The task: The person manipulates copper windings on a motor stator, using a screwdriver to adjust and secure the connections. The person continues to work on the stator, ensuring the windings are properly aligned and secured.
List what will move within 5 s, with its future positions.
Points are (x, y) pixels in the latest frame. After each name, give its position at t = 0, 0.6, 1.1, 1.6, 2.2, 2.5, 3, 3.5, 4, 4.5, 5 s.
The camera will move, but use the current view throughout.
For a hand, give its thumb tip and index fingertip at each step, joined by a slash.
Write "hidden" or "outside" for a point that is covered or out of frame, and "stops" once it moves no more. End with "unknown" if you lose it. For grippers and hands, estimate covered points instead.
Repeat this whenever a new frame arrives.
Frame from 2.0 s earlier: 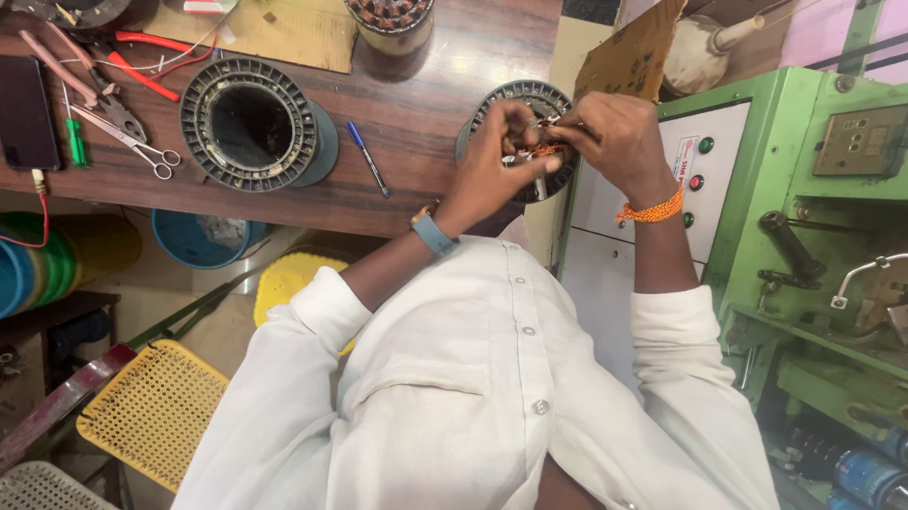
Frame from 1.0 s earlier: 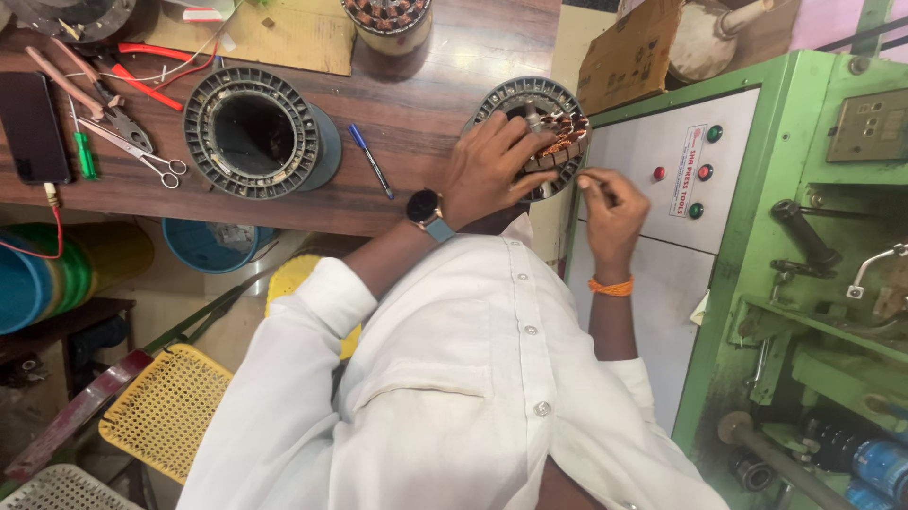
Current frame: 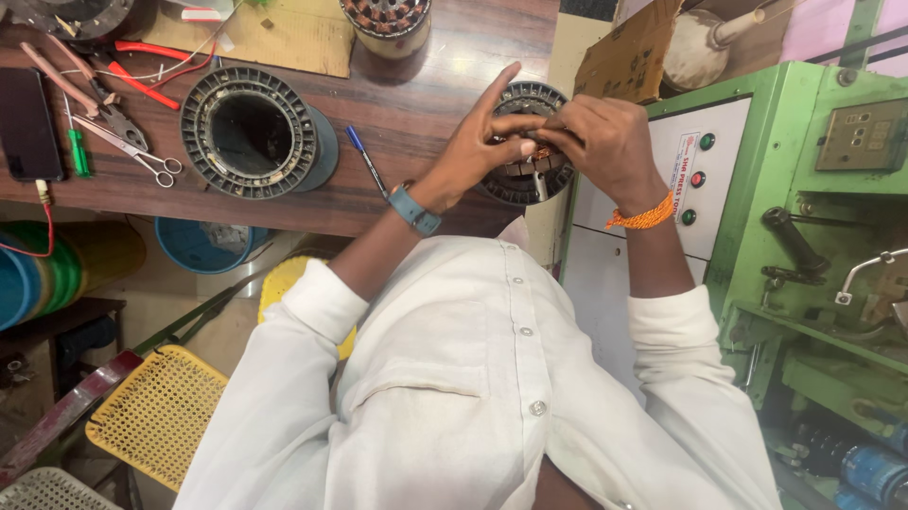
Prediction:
left hand: (537, 149)/(512, 62) (522, 168)/(550, 94) (555, 199)/(563, 137) (544, 177)/(543, 142) (534, 146)/(514, 88) (534, 158)/(536, 71) (536, 202)/(551, 137) (545, 172)/(539, 149) (551, 164)/(538, 148) (553, 164)/(534, 145) (542, 136)/(513, 56)
right hand: (536, 131)/(557, 127) (537, 187)/(544, 188) (559, 198)/(555, 200) (582, 156)/(591, 152) (540, 123)/(553, 115) (542, 144)/(558, 141) (553, 198)/(555, 204) (569, 158)/(579, 155) (556, 147)/(576, 142) (558, 135)/(583, 128) (533, 118)/(555, 109)

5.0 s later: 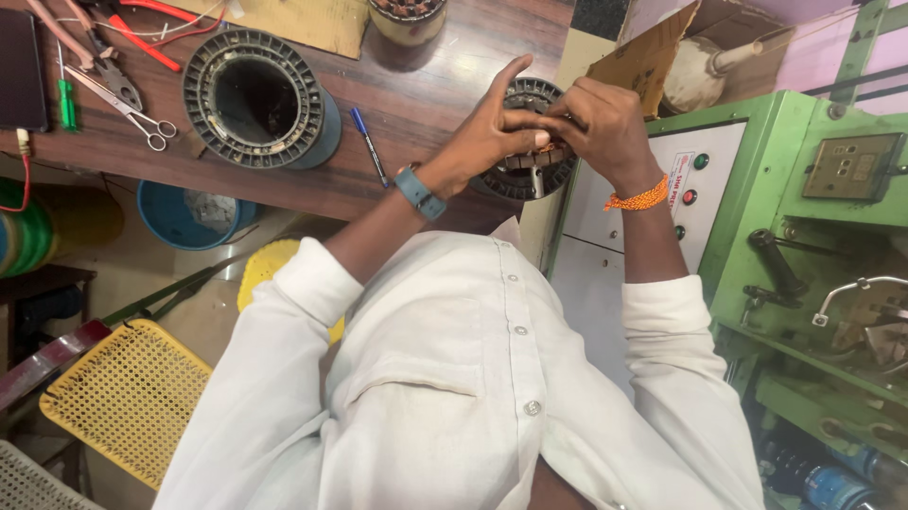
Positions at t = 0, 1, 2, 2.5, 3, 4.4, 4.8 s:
left hand: (546, 137)/(524, 57) (526, 160)/(543, 132) (551, 171)/(545, 142) (544, 152)/(532, 69) (531, 165)/(556, 117) (543, 155)/(532, 62) (526, 162)/(558, 111)
right hand: (538, 120)/(561, 112) (545, 199)/(540, 199) (556, 125)/(565, 121) (540, 119)/(554, 116) (528, 202)/(535, 208) (538, 132)/(554, 127) (533, 202)/(540, 204)

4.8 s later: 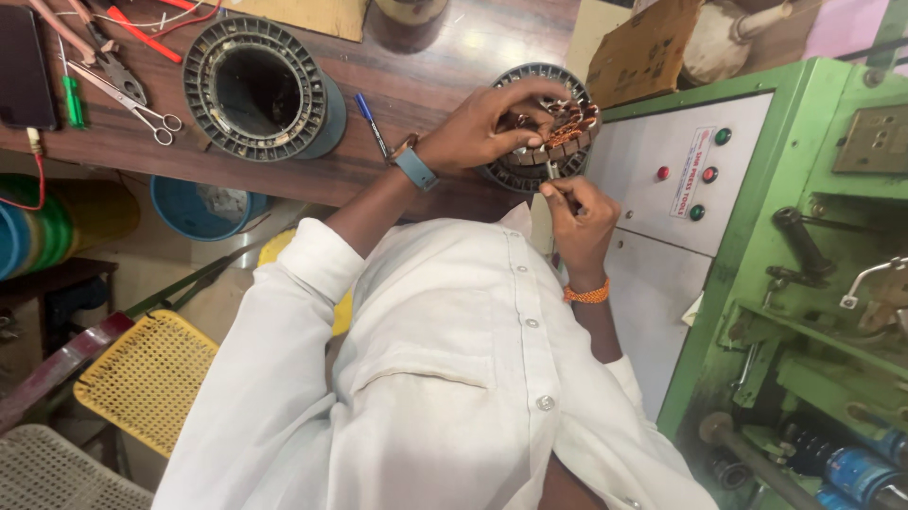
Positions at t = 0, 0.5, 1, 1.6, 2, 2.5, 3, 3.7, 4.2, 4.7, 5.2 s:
left hand: (538, 143)/(570, 89) (557, 157)/(558, 123) (558, 164)/(553, 128) (547, 133)/(543, 38) (529, 140)/(554, 70) (554, 164)/(551, 128) (553, 154)/(545, 130) (555, 135)/(548, 46) (536, 151)/(565, 93) (567, 161)/(565, 122) (568, 161)/(561, 128)
right hand: (545, 185)/(553, 186) (599, 147)/(609, 151) (562, 115)/(589, 114) (554, 115)/(571, 115) (549, 178)/(555, 177) (601, 171)/(607, 168) (575, 114)/(590, 106) (558, 99)/(570, 94) (542, 191)/(547, 193) (588, 166)/(599, 163) (576, 141)/(590, 136)

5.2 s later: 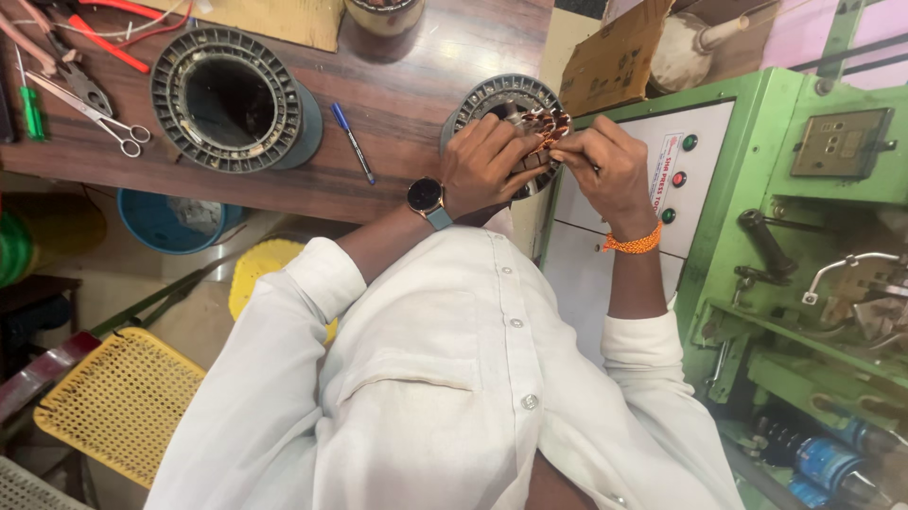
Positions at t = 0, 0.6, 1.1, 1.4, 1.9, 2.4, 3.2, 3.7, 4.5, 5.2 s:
left hand: (544, 168)/(536, 137) (544, 169)/(530, 142) (527, 138)/(496, 82) (534, 146)/(524, 55) (522, 177)/(532, 108) (534, 166)/(520, 141) (529, 147)/(491, 58) (520, 160)/(518, 42) (513, 155)/(530, 75) (514, 187)/(518, 124)
right hand: (551, 149)/(564, 144) (546, 130)/(561, 124) (531, 126)/(550, 116) (530, 127)/(552, 119) (537, 185)/(532, 191) (571, 149)/(581, 144) (529, 131)/(541, 123) (512, 137)/(534, 131) (536, 143)/(547, 126) (536, 186)/(533, 183)

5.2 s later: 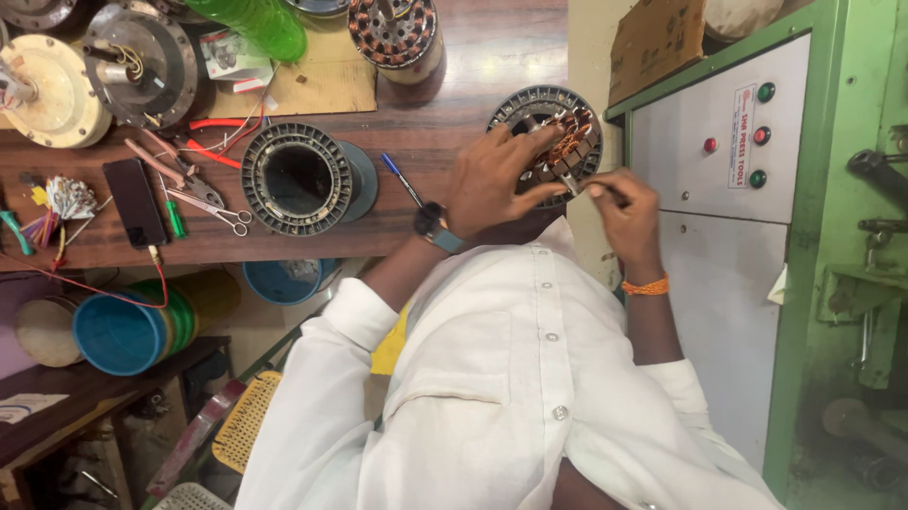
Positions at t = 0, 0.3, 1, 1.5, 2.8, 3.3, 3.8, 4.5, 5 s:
left hand: (561, 192)/(551, 131) (571, 167)/(564, 135) (570, 165)/(557, 137) (574, 160)/(560, 131) (552, 161)/(557, 101) (537, 171)/(555, 148) (570, 167)/(558, 135) (571, 170)/(565, 132) (583, 162)/(570, 132)
right hand: (588, 183)/(585, 181) (622, 172)/(632, 165) (609, 144)/(616, 140) (579, 120)/(584, 114) (580, 183)/(586, 175) (573, 187)/(573, 184) (618, 163)/(624, 159) (576, 135)/(586, 126) (589, 129)/(603, 123)

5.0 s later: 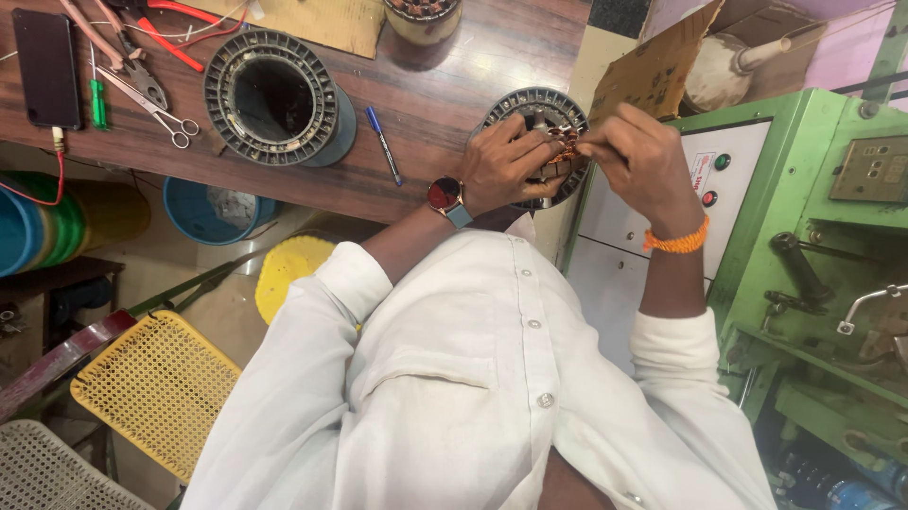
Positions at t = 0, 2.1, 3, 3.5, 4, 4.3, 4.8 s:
copper-wound stator with metal shaft: (543, 156) (537, 138) (537, 138) (537, 138) (534, 139) (534, 137) (512, 97)
grey plastic spool with ribbed rim: (533, 147) (533, 147) (533, 147) (533, 147) (526, 141) (525, 143) (504, 104)
left hand: (564, 174)/(561, 141) (306, 490)/outside unknown
right hand: (580, 143)/(595, 141) (764, 210)/(761, 205) (613, 162)/(597, 140) (608, 204)/(601, 185) (634, 192)/(627, 177) (613, 143)/(605, 126) (573, 170)/(569, 146)

